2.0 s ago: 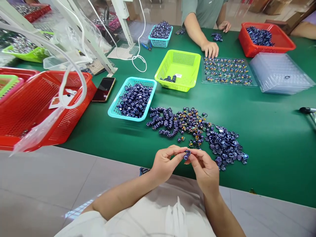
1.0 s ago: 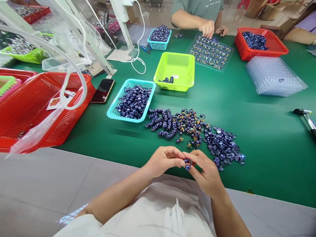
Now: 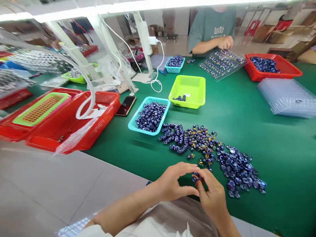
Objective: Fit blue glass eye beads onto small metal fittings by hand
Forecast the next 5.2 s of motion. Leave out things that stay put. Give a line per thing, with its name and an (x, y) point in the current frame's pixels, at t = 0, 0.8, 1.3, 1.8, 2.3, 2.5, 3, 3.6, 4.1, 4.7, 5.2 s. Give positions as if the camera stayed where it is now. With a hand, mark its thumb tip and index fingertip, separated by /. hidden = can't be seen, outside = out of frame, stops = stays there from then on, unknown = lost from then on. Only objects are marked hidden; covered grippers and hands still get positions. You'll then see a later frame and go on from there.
small metal fitting: hidden hidden (199, 162) (206, 169) (200, 174) (199, 172) (198, 180) (198, 177) (197, 173) (198, 177) (193, 176)
left hand: (199, 194)/(202, 173) (153, 123)/(153, 116) (192, 168)/(199, 163) (200, 173)/(201, 164) (199, 175)/(201, 171) (198, 175)/(199, 173) (199, 179)/(199, 181) (199, 176)/(197, 176) (196, 173)/(193, 173) (170, 150)/(175, 145) (170, 151)/(173, 148)
right hand: (199, 179)/(193, 175) (214, 171)/(211, 165) (201, 164)/(200, 166) (209, 172)/(206, 172) (202, 176)/(197, 175) (204, 178)/(199, 174) (202, 184)/(199, 178) (199, 180)/(200, 176) (200, 179)/(197, 173) (203, 179)/(201, 180) (198, 179)/(196, 181)

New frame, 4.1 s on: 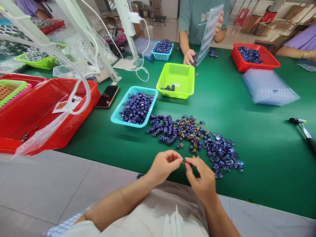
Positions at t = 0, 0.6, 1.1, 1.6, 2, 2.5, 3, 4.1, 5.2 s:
small metal fitting: (185, 161) (186, 165) (182, 165) (183, 166) (179, 165) (185, 166) (185, 164) stops
blue glass eye bead: hidden hidden hidden hidden (177, 155) (182, 159) stops
left hand: (184, 161)/(182, 162) (159, 142)/(164, 136) (159, 143)/(162, 140) (159, 146)/(164, 142) (179, 159)/(177, 151) (183, 163)/(185, 156) (184, 165)/(188, 159) (183, 160)/(184, 157) (186, 161)/(187, 159)
right hand: (188, 166)/(185, 161) (191, 166)/(189, 167) (186, 167)/(184, 168) (187, 166)/(185, 168) (183, 167)/(180, 166) (188, 167)/(186, 167) (188, 162)/(187, 164) (186, 162)/(185, 162) (187, 166)/(184, 164)

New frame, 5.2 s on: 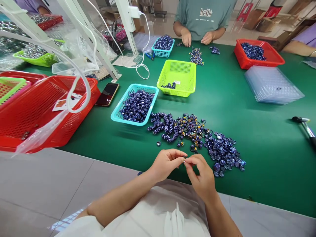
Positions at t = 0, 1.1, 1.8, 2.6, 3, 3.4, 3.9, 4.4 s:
small metal fitting: (184, 161) (184, 160) (182, 166) (184, 165) (184, 164) (184, 164) (185, 166) (187, 168)
blue glass eye bead: (184, 159) (185, 157) (184, 159) (184, 162) (185, 161) (185, 161) (186, 164) (188, 166)
left hand: (186, 160)/(188, 158) (183, 157)/(186, 156) (185, 159)/(186, 156) (183, 162)/(189, 160) (183, 162)/(188, 160) (183, 162)/(188, 159) (184, 164)/(190, 162) (186, 165)/(192, 165)
right hand: (188, 165)/(185, 162) (187, 160)/(178, 168) (189, 170)/(185, 165) (190, 168)/(187, 165) (190, 165)/(186, 162) (190, 165)/(187, 160) (189, 165)/(186, 164) (192, 165)/(189, 167)

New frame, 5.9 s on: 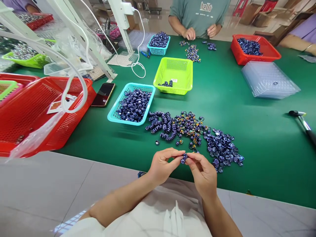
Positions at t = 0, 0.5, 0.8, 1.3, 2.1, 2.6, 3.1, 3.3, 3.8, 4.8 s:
small metal fitting: (184, 159) (186, 163) (184, 166) (186, 168) (186, 161) hidden hidden hidden hidden hidden
blue glass eye bead: (184, 157) (186, 161) (185, 164) (186, 166) (187, 160) hidden hidden hidden hidden hidden
small metal fitting: hidden hidden hidden hidden hidden hidden (191, 145) hidden hidden (188, 155)
left hand: (183, 158)/(186, 154) (184, 162)/(189, 159) (183, 164)/(189, 163) (185, 167)/(181, 162) (186, 172)/(189, 155) (134, 116)/(136, 111) (133, 115)/(136, 108) (161, 132)/(166, 125) (181, 150)/(187, 146) (188, 159)/(187, 160)
right hand: (189, 161)/(186, 156) (187, 160)/(184, 156) (186, 163)/(183, 162) (186, 168)/(180, 164) (186, 161)/(182, 156) (186, 155)/(184, 142) (194, 150)/(192, 148) (193, 147)/(192, 148) (193, 149)/(193, 152) (190, 158)/(189, 160)

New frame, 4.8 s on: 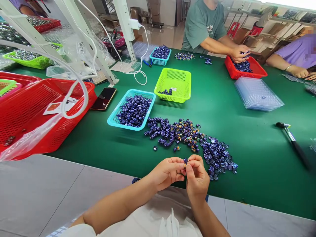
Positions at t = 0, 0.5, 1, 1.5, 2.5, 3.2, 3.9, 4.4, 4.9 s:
small metal fitting: (186, 161) (184, 175) (183, 173) (181, 172) (183, 166) (183, 166) (182, 166) (182, 164) (181, 162)
blue glass eye bead: (155, 148) (155, 148) (155, 148) (154, 149) (181, 162) (182, 165) (182, 165) (181, 163) (180, 160)
left hand: (186, 165)/(184, 166) (183, 177)/(180, 174) (181, 181)/(179, 180) (158, 153)/(159, 146) (182, 165)/(185, 159) (183, 168)/(187, 162) (183, 168)/(187, 162) (183, 167)/(188, 160) (181, 162)/(181, 158)
right hand: (188, 164)/(186, 167) (180, 179)/(177, 172) (184, 179)/(177, 176) (185, 172)/(183, 174) (187, 168)/(186, 169) (185, 165)/(185, 168) (185, 165)/(185, 168) (184, 163)/(186, 168) (184, 162)/(183, 162)

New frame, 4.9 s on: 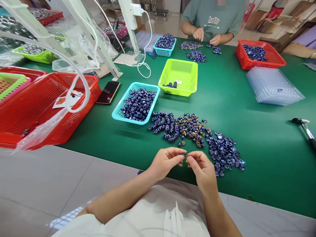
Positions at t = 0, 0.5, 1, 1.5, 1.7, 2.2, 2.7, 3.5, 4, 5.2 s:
small metal fitting: (186, 157) (183, 160) (184, 161) (187, 161) (187, 164) (185, 162) (188, 165) (187, 164) (188, 165) (185, 159)
blue glass eye bead: (185, 155) (183, 156) (184, 158) (187, 159) (187, 160) (185, 160) (188, 160) (188, 161) (188, 162) (186, 156)
left hand: (186, 157)/(186, 153) (184, 156)/(184, 155) (185, 158)/(187, 157) (187, 162)/(190, 158) (188, 162)/(190, 160) (187, 158)/(187, 157) (189, 161)/(188, 155) (186, 162)/(188, 160) (187, 163)/(188, 162) (186, 157)/(184, 155)
right hand: (189, 157)/(188, 157) (187, 160)/(185, 157) (189, 165)/(185, 161) (190, 159)/(189, 161) (190, 160)/(189, 161) (190, 169)/(181, 168) (193, 167)/(190, 160) (193, 165)/(189, 158) (191, 164)/(188, 164) (215, 148)/(213, 143)

